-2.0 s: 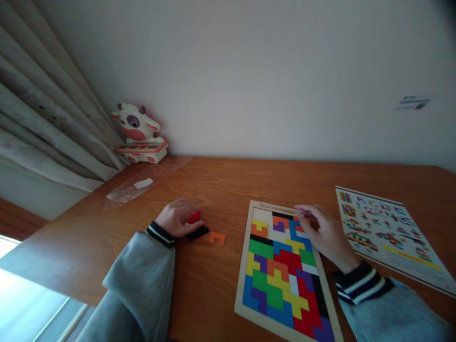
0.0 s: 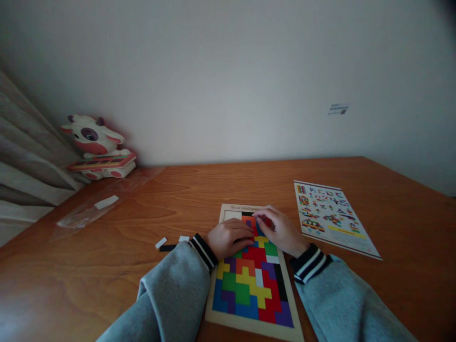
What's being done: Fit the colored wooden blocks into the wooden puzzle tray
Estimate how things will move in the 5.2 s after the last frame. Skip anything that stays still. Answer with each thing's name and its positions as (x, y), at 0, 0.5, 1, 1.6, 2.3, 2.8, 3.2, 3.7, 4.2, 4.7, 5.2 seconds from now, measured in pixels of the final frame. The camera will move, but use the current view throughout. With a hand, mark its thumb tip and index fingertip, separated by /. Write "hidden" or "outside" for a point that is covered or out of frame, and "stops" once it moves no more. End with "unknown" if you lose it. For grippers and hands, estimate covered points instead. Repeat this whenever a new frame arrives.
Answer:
orange U-shaped block: (186, 250) (186, 250) (186, 250) (186, 250) (186, 250) (186, 250) (207, 246) (207, 240) (203, 235) (213, 215) (219, 216)
black bar block: (167, 247) (167, 247) (167, 247) (167, 247) (167, 247) (167, 247) (190, 240) hidden hidden hidden hidden
black bar block: (167, 248) (167, 248) (167, 248) hidden hidden (167, 264) (181, 247) (188, 258) (191, 259) stops
small white block: (184, 238) (184, 238) (184, 238) (184, 238) (184, 238) (184, 238) (192, 234) hidden hidden hidden hidden
left hand: (254, 244)/(257, 239) (245, 232)/(249, 231) (240, 233)/(249, 227) (218, 227)/(226, 219) (195, 222)/(193, 207) (160, 274)/(171, 215) (200, 250)/(204, 229) (203, 254)/(211, 240) (211, 240)/(207, 234) (219, 219)/(217, 212) (227, 226)/(233, 225)
right hand: (259, 219)/(253, 216) (256, 226)/(250, 219) (254, 226)/(250, 219) (252, 231)/(244, 229) (257, 220)/(252, 216) stops

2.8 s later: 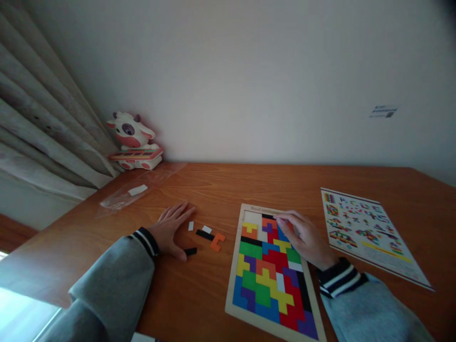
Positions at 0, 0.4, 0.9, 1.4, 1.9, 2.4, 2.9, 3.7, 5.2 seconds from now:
orange U-shaped block: (217, 241) (232, 240) (231, 235) (226, 229) (235, 212) (240, 214) (246, 216) stops
black bar block: (204, 235) (215, 233) hidden hidden hidden hidden hidden (208, 225) (196, 213)
black bar block: (190, 252) (206, 237) (212, 249) stops
left hand: (183, 260)/(193, 207) (221, 244)/(225, 224) (224, 248)/(231, 236) (231, 236)/(227, 230) (241, 217)/(238, 210) (248, 224)/(254, 225) (244, 218)/(251, 216) (209, 227)/(213, 222) (199, 216)/(204, 210)

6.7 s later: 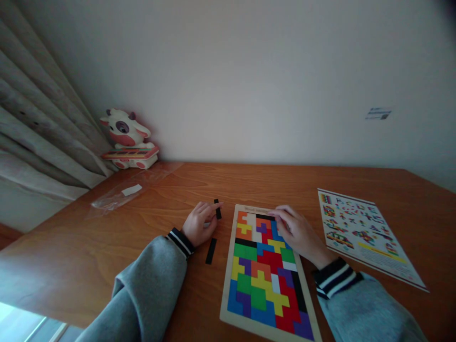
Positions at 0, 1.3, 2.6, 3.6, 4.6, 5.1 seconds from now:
orange notched block: (263, 223) (263, 222) hidden hidden (281, 224) (280, 223)
purple cross block: (262, 229) hidden (252, 225) (245, 221) (236, 211) (236, 213)
black bar block: (217, 209) (241, 215) (243, 223) (240, 216) (232, 207) (231, 209)
blue wooden block: (274, 228) hidden hidden hidden (285, 223) (293, 222)
left hand: (214, 216)/(223, 205) (238, 225)/(247, 213) (252, 238)/(251, 221) (243, 223)/(245, 223) (236, 212)/(234, 204) (237, 213)/(234, 208)
right hand: (277, 219)/(267, 214) (258, 223)/(255, 215) (257, 218)/(253, 221) (269, 212)/(265, 215) (281, 220)/(287, 218) (290, 210)/(290, 210)

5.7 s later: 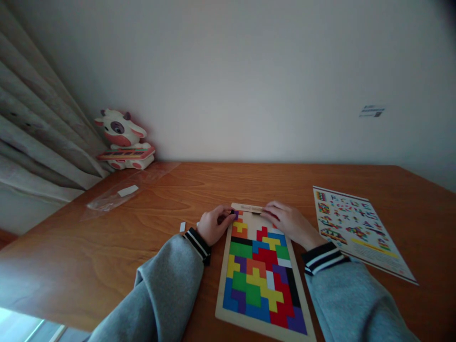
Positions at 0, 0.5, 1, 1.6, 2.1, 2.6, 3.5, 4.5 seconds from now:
red zigzag block: (261, 233) (261, 233) (261, 233) (262, 233) (259, 222) (263, 219) (253, 211) (223, 206)
purple cross block: (234, 216) (235, 217) (235, 217) (237, 218) (236, 217) (234, 214) (239, 222) (219, 211)
black bar block: (227, 214) (227, 216) (227, 216) (228, 219) (227, 218) hidden hidden (212, 209)
black bar block: (257, 215) (261, 213) (281, 202) (289, 207) stops
left hand: (235, 216)/(234, 212) (236, 218)/(235, 213) (236, 218)/(236, 213) (236, 220)/(238, 216) (236, 219)/(237, 215) (233, 216)/(235, 211) (239, 225)/(244, 220) (217, 208)/(218, 205)
right hand: (265, 213)/(261, 214) (266, 216)/(262, 214) (289, 204)/(286, 203) (263, 235)/(269, 228) (259, 227)/(260, 216) (260, 220)/(258, 217) (263, 215)/(257, 212) (272, 228)/(275, 224)

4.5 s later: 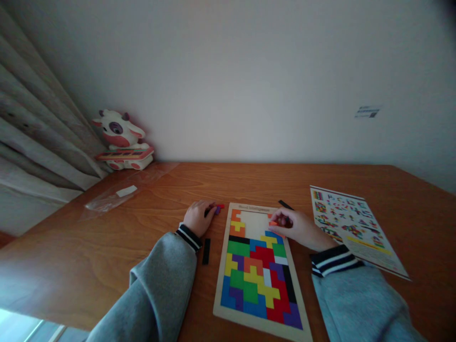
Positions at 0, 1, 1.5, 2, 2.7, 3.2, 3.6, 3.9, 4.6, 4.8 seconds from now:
orange U-shaped block: (236, 215) (236, 215) (241, 214) (241, 213) (241, 214) (243, 214) stops
orange notched block: (274, 223) (255, 219) (254, 213) (252, 215) (247, 221) stops
left hand: (215, 208)/(216, 205) (233, 225)/(239, 222) (233, 227)/(243, 222) (236, 229)/(243, 226) (236, 230)/(242, 226) (237, 230)/(244, 227) (235, 232)/(247, 225) (236, 230)/(243, 227) (235, 233)/(242, 230) (235, 232)/(241, 231)
right hand: (269, 227)/(272, 223) (261, 213)/(256, 208) (261, 215)/(259, 212) (258, 220)/(256, 215) (251, 227)/(247, 225) (249, 227)/(246, 220) (251, 227)/(246, 217) (250, 228)/(243, 221) stops

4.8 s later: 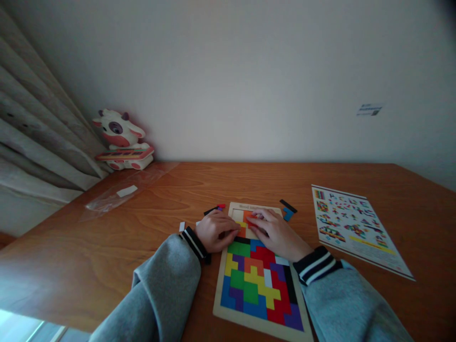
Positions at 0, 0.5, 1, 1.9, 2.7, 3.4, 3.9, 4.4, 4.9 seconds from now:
orange notched block: (252, 221) (252, 222) (253, 223) (252, 218) (255, 221) (254, 226) (254, 230) stops
right hand: (253, 227)/(246, 221) (258, 232)/(250, 231) (257, 229)/(250, 222) (250, 224)/(247, 217) (260, 226)/(252, 205) (260, 224)/(254, 215) (258, 223)/(254, 225) (258, 223)/(255, 226) (285, 206)/(289, 202)

